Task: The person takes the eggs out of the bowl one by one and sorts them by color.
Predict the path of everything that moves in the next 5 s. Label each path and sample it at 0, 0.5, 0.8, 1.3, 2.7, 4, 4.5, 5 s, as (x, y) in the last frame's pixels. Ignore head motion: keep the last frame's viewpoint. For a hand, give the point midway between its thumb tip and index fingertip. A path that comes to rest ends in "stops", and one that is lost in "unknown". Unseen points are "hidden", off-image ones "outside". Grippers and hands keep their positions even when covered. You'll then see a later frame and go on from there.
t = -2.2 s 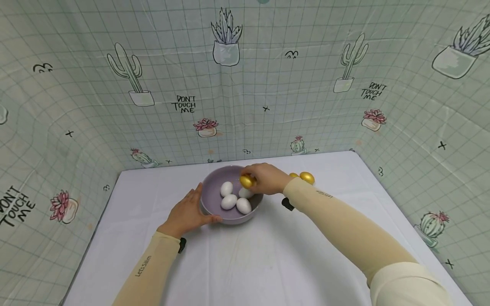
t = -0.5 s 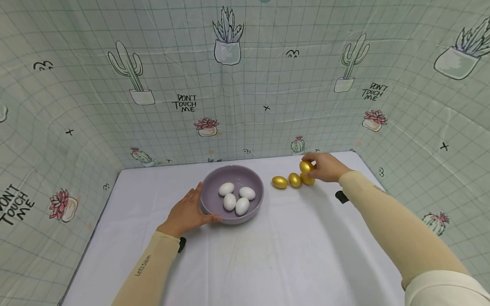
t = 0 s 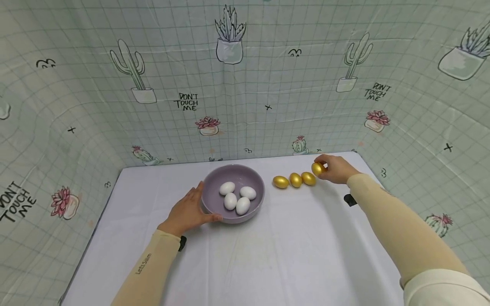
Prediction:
golden egg: (317, 169) (323, 173) (323, 175) (321, 176) (320, 178) hidden (321, 178) (321, 178)
right hand: (317, 168) (322, 172) (323, 174) (321, 175) (321, 175) (280, 166) (255, 181) (246, 191)

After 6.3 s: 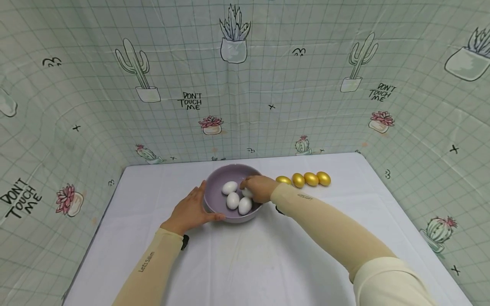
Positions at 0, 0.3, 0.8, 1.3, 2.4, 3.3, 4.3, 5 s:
white egg: (247, 193) (246, 193) (246, 189) (247, 186) (275, 183) (293, 191) (289, 196) (290, 197)
right hand: (249, 192) (248, 192) (247, 189) (247, 185) (276, 182) (292, 190) (290, 195) (290, 196)

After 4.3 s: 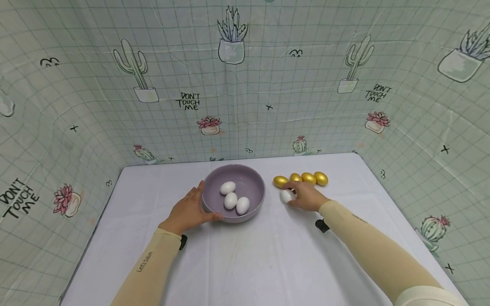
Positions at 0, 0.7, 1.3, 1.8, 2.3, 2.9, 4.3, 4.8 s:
right hand: (287, 195) (288, 196) (289, 196) (293, 190) (276, 180) (250, 184) (239, 200) (239, 201)

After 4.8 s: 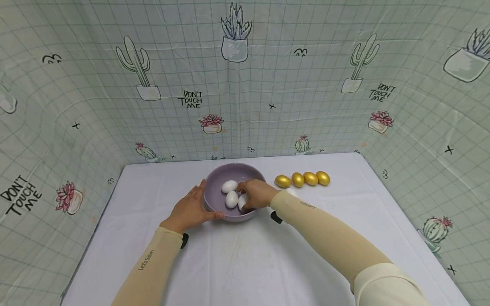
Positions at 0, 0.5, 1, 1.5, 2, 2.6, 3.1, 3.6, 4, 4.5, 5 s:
white egg: (243, 202) (243, 201) (243, 200) (243, 197) (244, 192) (249, 186) (266, 182) (291, 182) (302, 186) (306, 193) (306, 195)
right hand: (241, 200) (242, 201) (243, 201) (243, 196) (244, 191) (248, 185) (265, 182) (289, 182) (300, 185) (305, 192) (304, 194)

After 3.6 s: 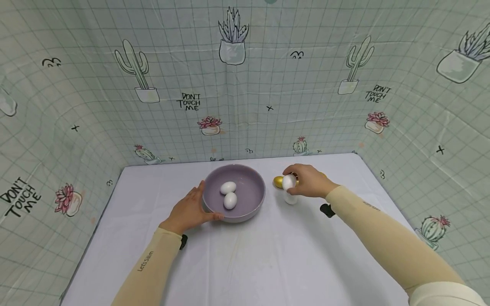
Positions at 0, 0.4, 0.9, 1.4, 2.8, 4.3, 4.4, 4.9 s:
white egg: (289, 183) (300, 186) (304, 193) (304, 195) stops
right hand: (287, 183) (298, 186) (303, 192) (302, 195) (302, 195) (267, 181) (263, 181) (247, 185)

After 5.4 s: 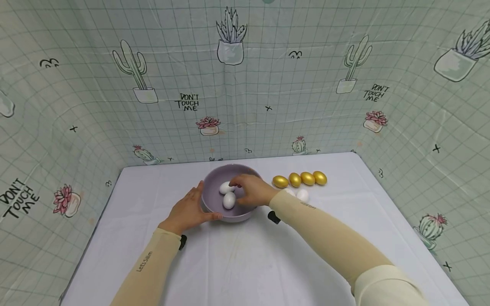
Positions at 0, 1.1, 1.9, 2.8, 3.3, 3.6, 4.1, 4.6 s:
white egg: (229, 201) (229, 202) (230, 205) (231, 202) (237, 194) (239, 192) (242, 190) (249, 187)
right hand: (235, 193) (232, 201) (230, 204) (232, 201) (237, 194) (240, 192) (243, 189) (250, 187)

